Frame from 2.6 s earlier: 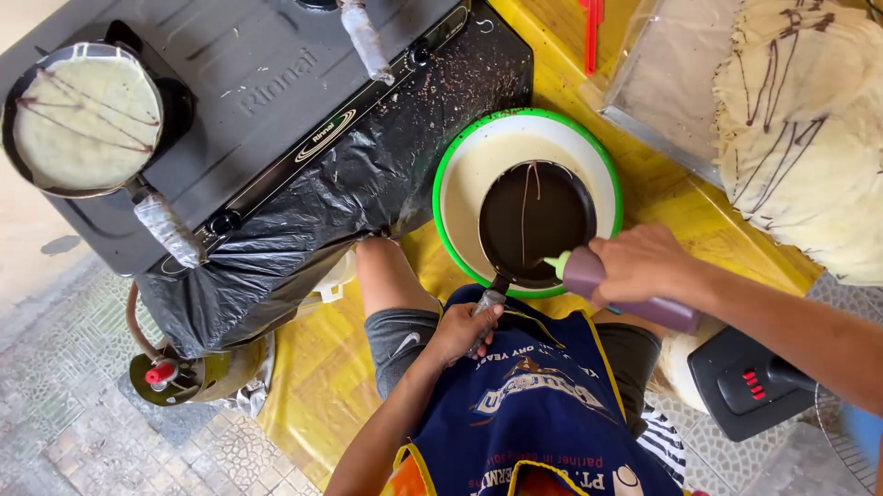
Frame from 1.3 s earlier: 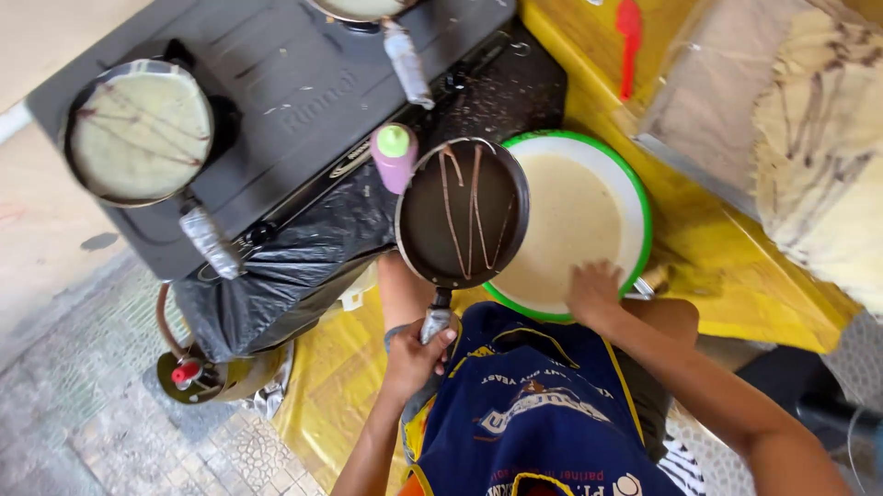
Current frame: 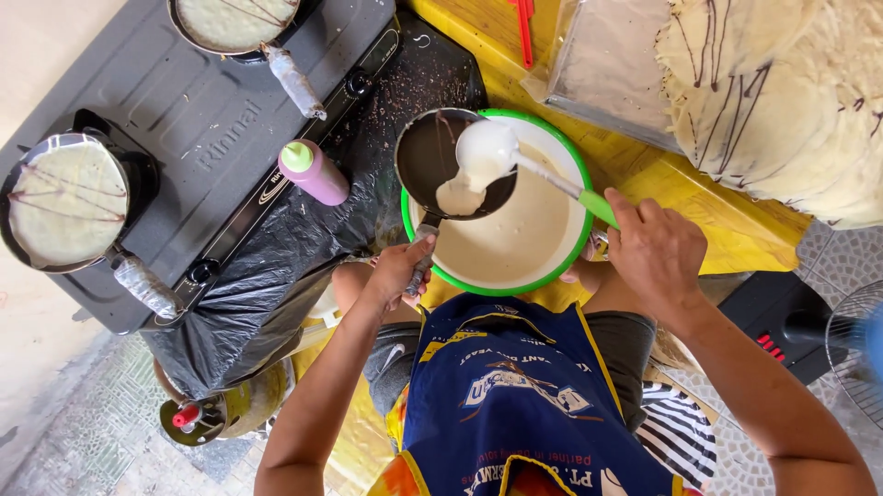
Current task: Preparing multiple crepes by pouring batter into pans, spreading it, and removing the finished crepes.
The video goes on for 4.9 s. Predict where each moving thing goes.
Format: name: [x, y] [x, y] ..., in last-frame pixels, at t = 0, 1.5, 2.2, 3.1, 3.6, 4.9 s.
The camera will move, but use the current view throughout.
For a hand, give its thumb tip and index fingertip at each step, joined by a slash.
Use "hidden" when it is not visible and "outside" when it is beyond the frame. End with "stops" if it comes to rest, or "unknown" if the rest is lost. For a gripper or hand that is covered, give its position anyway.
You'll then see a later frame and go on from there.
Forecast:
small black frying pan with wrapped handle: [453, 165] [504, 162] [479, 173] [487, 198] [481, 203] [78, 199]
small black frying pan with wrapped handle: [65, 203] [65, 203] [65, 203] [65, 203] [65, 203] [706, 64]
ladle with green handle: [541, 171] [596, 155] [578, 242] [555, 271] hidden [567, 276]
left hand: [437, 237]/[432, 262] [458, 263]/[446, 280] [426, 269]/[394, 276] [429, 256]/[413, 274] [433, 278]/[430, 283] [253, 347]/[271, 335]
right hand: [626, 224]/[610, 197] [641, 233]/[654, 200] [611, 278]/[616, 260] [561, 288]/[581, 271] [231, 282]/[253, 269] [688, 215]/[681, 206]

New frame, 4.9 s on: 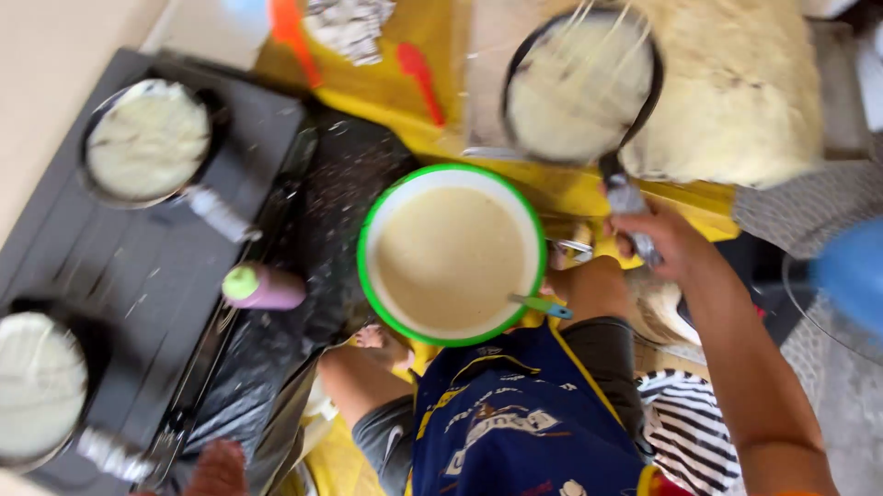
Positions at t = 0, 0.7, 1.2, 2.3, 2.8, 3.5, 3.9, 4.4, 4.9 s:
small black frying pan with wrapped handle: [582, 87] [612, 4] [204, 350] [456, 262] [302, 276] [260, 321] [391, 261] [410, 239] [387, 239]
purple squeeze bottle with green cap: [265, 287] [265, 287] hidden [529, 288] [399, 237] [295, 274] [250, 291] stops
ladle with green handle: [533, 303] [533, 303] [533, 303] [533, 303] [533, 303] [528, 280] [526, 267] [530, 250] [473, 226]
left hand: [246, 467]/[263, 448] [325, 353]/[370, 352] [372, 395]/[369, 394] [463, 359]/[464, 375] [372, 397]/[371, 405] [340, 425]/[340, 433] [404, 359]/[394, 383] [403, 329]/[382, 342] [388, 316]/[395, 339]
right hand: [614, 221]/[606, 212] [698, 95]/[711, 39] [346, 372]/[382, 394] [512, 320]/[515, 268] [385, 260]/[394, 193] [415, 300]/[409, 287] [545, 276]/[547, 279] [591, 263]/[585, 239] [554, 251]/[531, 231]

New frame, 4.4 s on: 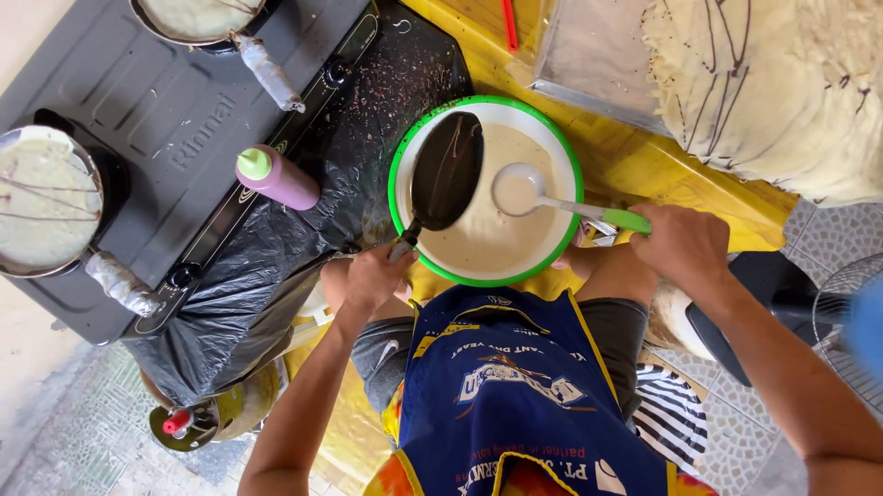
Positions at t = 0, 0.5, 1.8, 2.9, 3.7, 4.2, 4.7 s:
small black frying pan with wrapped handle: [447, 171] [426, 162] [509, 185] [483, 178] [463, 183] [443, 203] outside
small black frying pan with wrapped handle: [201, 8] [201, 8] [201, 8] [201, 8] [201, 8] outside outside
ladle with green handle: [574, 208] [530, 164] [561, 174] [556, 247] [561, 265] stops
left hand: [420, 257]/[395, 265] [411, 238]/[412, 263] [467, 271]/[459, 291] [418, 264]/[396, 275] [420, 265]/[409, 269] [441, 282]/[429, 302] [280, 63]/[298, 80]
right hand: [634, 236]/[633, 211] [604, 211]/[588, 184] [604, 229]/[610, 196] [584, 268]/[584, 257] [534, 180]/[537, 162] [233, 44]/[242, 73] [582, 87]/[545, 75]

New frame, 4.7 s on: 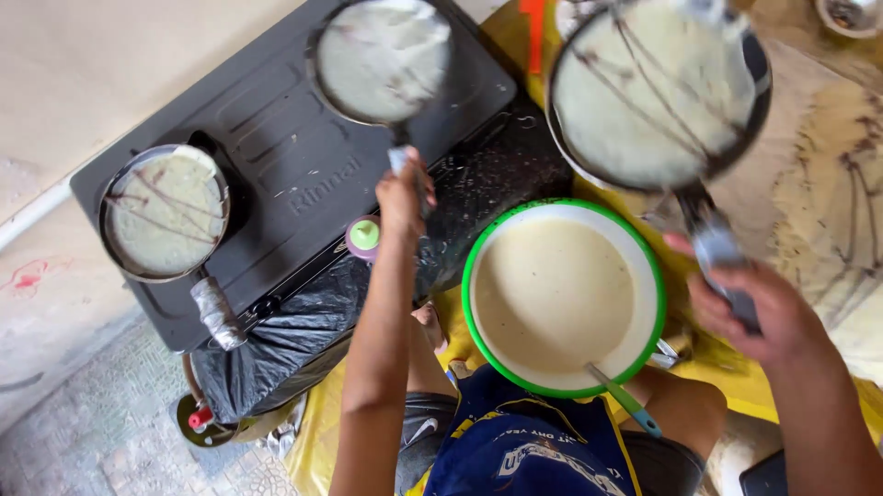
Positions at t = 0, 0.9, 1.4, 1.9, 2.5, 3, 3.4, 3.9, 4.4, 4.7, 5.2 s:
small black frying pan with wrapped handle: [381, 59] [369, 83] stops
small black frying pan with wrapped handle: [658, 91] outside [804, 166] [235, 317] [450, 322] [568, 337] [381, 272] [285, 323] [511, 305] [531, 285] [544, 282]
purple squeeze bottle with green cap: [366, 238] [366, 238] [366, 238] [366, 238] [538, 380] [673, 383] [521, 282] [376, 247] stops
ladle with green handle: [620, 395] [620, 395] [620, 395] [620, 395] [620, 395] [620, 395] [620, 395] [619, 381] [619, 366] [676, 348] [629, 344]
left hand: [413, 153]/[424, 169] [476, 323]/[516, 348] [599, 378]/[593, 347] [354, 436]/[346, 430] [442, 420]/[437, 441] [525, 421]/[515, 438] [412, 407]/[408, 417] [358, 457]/[363, 437] [477, 389]/[461, 410] [474, 360]/[448, 364] [493, 344]/[483, 365]
right hand: [713, 274]/[671, 241] outside [761, 325]/[779, 319] [399, 303]/[423, 260] [505, 411]/[518, 353] [637, 399]/[669, 354] [504, 307]/[527, 243] [393, 290]/[415, 225] [636, 386]/[638, 381] [722, 379]/[723, 380] [697, 407]/[692, 370]

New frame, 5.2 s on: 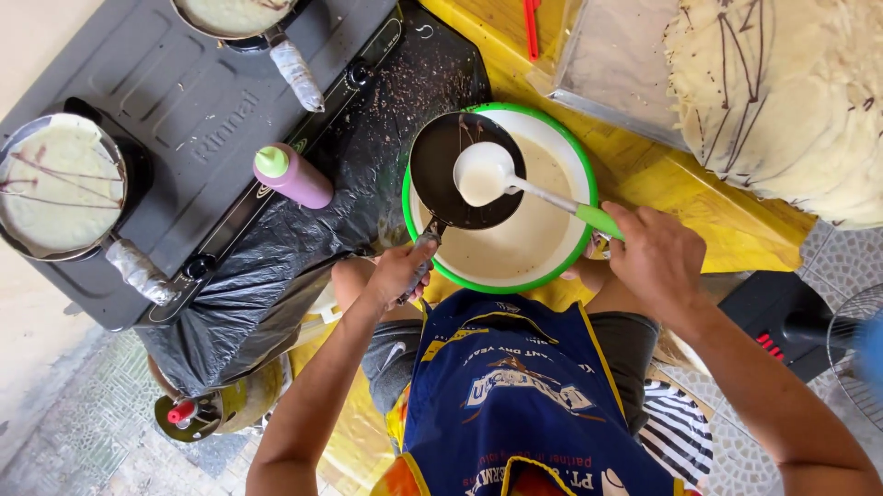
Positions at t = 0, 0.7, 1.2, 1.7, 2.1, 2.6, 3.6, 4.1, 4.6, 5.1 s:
small black frying pan with wrapped handle: [58, 187] [58, 187] [58, 187] [58, 187] [58, 187] [58, 187] [58, 187] [58, 187] [58, 187] outside
small black frying pan with wrapped handle: [466, 171] [446, 142] [503, 175] [524, 178] [537, 169] [517, 165] [501, 190] [496, 185] [489, 194] [216, 100]
ladle with green handle: [546, 196] [532, 163] [555, 172] [593, 166] [575, 154] [588, 178] [567, 261] [561, 263] [580, 271] [580, 271]
left hand: [434, 243]/[431, 268] [453, 259]/[461, 275] [470, 224]/[466, 254] [480, 264]/[472, 284] [504, 281]/[502, 299] [477, 267]/[463, 283] [444, 254]/[409, 267] [427, 264]/[419, 266] [379, 242]/[380, 253] [240, 228]/[264, 245]
right hand: [620, 240]/[609, 208] [633, 211]/[609, 186] [619, 226]/[615, 190] [641, 227]/[651, 194] [646, 215]/[633, 181] [641, 234]/[651, 205] [583, 289]/[581, 260] [569, 282]/[575, 259] [127, 261]/[175, 262] [152, 204]/[135, 223]

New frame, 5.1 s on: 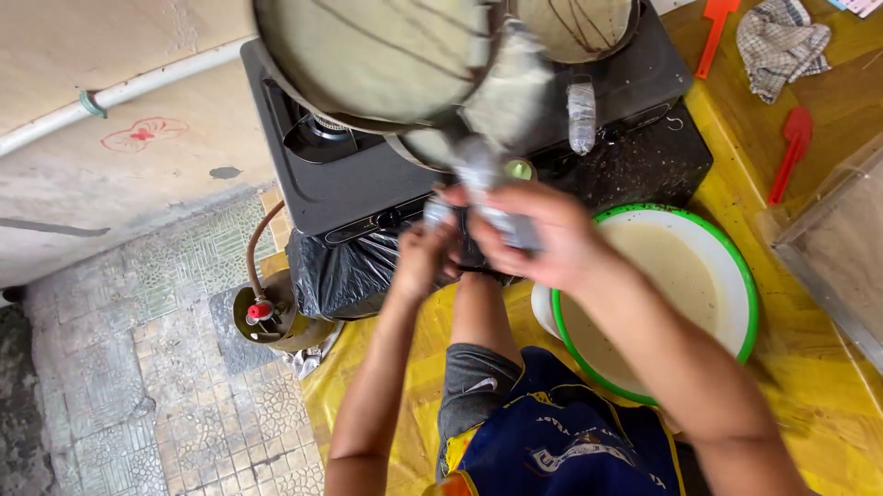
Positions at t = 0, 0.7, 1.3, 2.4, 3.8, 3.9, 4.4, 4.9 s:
small black frying pan with wrapped handle: [375, 41] outside outside [403, 237] [465, 202] [343, 200] [540, 233] [617, 269]
small black frying pan with wrapped handle: [490, 103] [321, 101] stops
purple squeeze bottle with green cap: [519, 175] [519, 175] [519, 175] [499, 188] [607, 241] [516, 206] [476, 177] [476, 177]
ladle with green handle: [699, 419] [699, 419] [699, 419] [699, 419] [699, 419] [703, 414] [720, 394] [739, 373]
left hand: [451, 217]/[455, 238] [337, 248]/[397, 237] [495, 292]/[525, 321] [427, 363]/[420, 368] [475, 349]/[464, 359] [423, 350]/[415, 351] [518, 359]/[503, 364] [565, 338]/[531, 334]
right hand: [489, 197]/[452, 198] [837, 491]/[821, 451] outside [482, 206]/[511, 167] [598, 264]/[638, 222] [510, 233]/[546, 190] [600, 326]/[609, 304] [745, 401]/[752, 399]

